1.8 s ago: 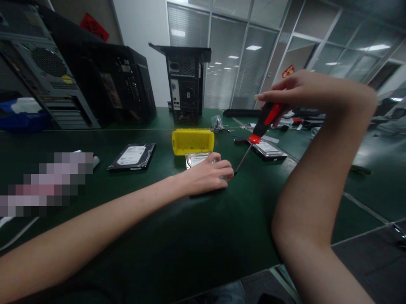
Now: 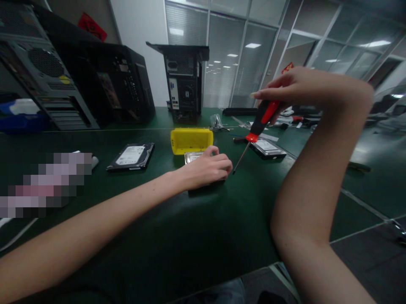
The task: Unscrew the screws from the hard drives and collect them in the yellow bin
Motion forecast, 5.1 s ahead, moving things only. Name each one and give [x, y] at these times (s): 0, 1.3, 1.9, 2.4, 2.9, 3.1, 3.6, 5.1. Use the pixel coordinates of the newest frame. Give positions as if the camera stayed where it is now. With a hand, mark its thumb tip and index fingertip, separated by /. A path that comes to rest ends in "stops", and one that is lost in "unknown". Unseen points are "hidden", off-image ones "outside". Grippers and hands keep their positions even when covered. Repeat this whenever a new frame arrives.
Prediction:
red and black screwdriver: [256, 129] [249, 129] [244, 130] [241, 131] [234, 131] [233, 132] [233, 134] [239, 133]
right hand: [254, 99]/[263, 109] [247, 96]/[254, 106] [238, 98]/[246, 107] [233, 98]/[242, 106] [227, 111]/[229, 109] [227, 116]/[225, 109] [235, 121]/[222, 113] [244, 118]/[231, 111]

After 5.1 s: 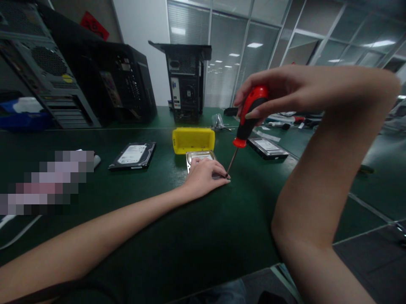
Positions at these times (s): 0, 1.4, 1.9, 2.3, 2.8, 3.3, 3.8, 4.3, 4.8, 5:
right hand: [249, 118]/[236, 111] [245, 119]/[231, 112] [244, 119]/[232, 114] [245, 117]/[233, 112] [247, 116]/[234, 110] [240, 119]/[237, 114] [231, 117]/[241, 113] [222, 93]/[231, 112] [229, 95]/[230, 108] [223, 98]/[231, 112]

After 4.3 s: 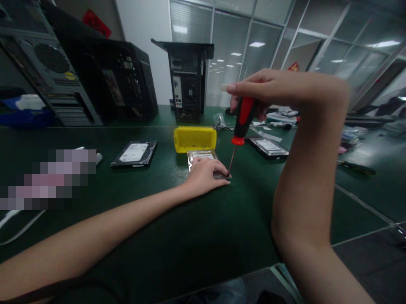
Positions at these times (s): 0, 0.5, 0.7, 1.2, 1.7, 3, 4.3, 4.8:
right hand: [224, 91]/[232, 111] [231, 94]/[232, 107] [225, 97]/[233, 111] [225, 99]/[232, 112] [227, 112]/[232, 112] [234, 101]/[234, 112] [227, 96]/[226, 104] [230, 90]/[229, 107]

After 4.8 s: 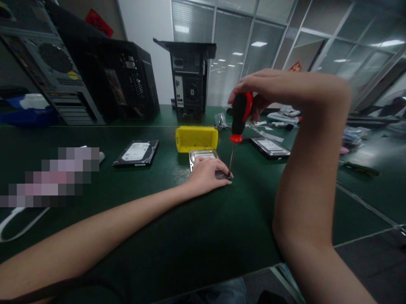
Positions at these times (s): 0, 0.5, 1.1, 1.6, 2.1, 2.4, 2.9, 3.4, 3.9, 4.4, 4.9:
right hand: [233, 89]/[231, 107] [227, 94]/[238, 111] [225, 96]/[238, 110] [228, 98]/[230, 105] [223, 98]/[237, 111] [224, 100]/[231, 109] [221, 97]/[233, 111] [222, 91]/[230, 110] [228, 94]/[227, 105] [221, 92]/[232, 113] [225, 96]/[226, 104]

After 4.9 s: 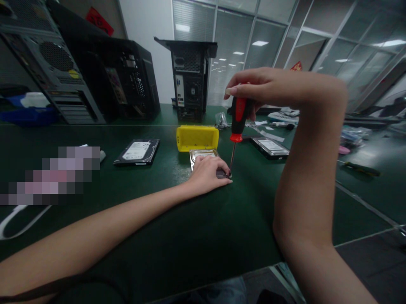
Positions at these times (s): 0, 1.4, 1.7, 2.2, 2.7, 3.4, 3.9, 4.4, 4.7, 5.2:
right hand: [227, 95]/[227, 103] [224, 102]/[226, 106] [225, 102]/[227, 106] [225, 100]/[226, 106] [224, 100]/[225, 106] [220, 103]/[225, 109] [220, 96]/[224, 106] [219, 98]/[224, 107] [218, 99]/[225, 107] [216, 101]/[224, 108]

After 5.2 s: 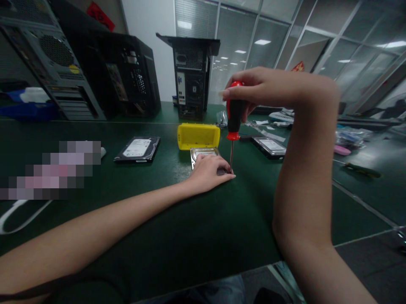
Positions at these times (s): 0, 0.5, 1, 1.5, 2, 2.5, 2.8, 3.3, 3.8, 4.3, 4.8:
right hand: [219, 98]/[226, 105] [220, 98]/[228, 107] [217, 96]/[230, 109] [225, 86]/[228, 105] [222, 89]/[228, 106] [219, 90]/[225, 106] stops

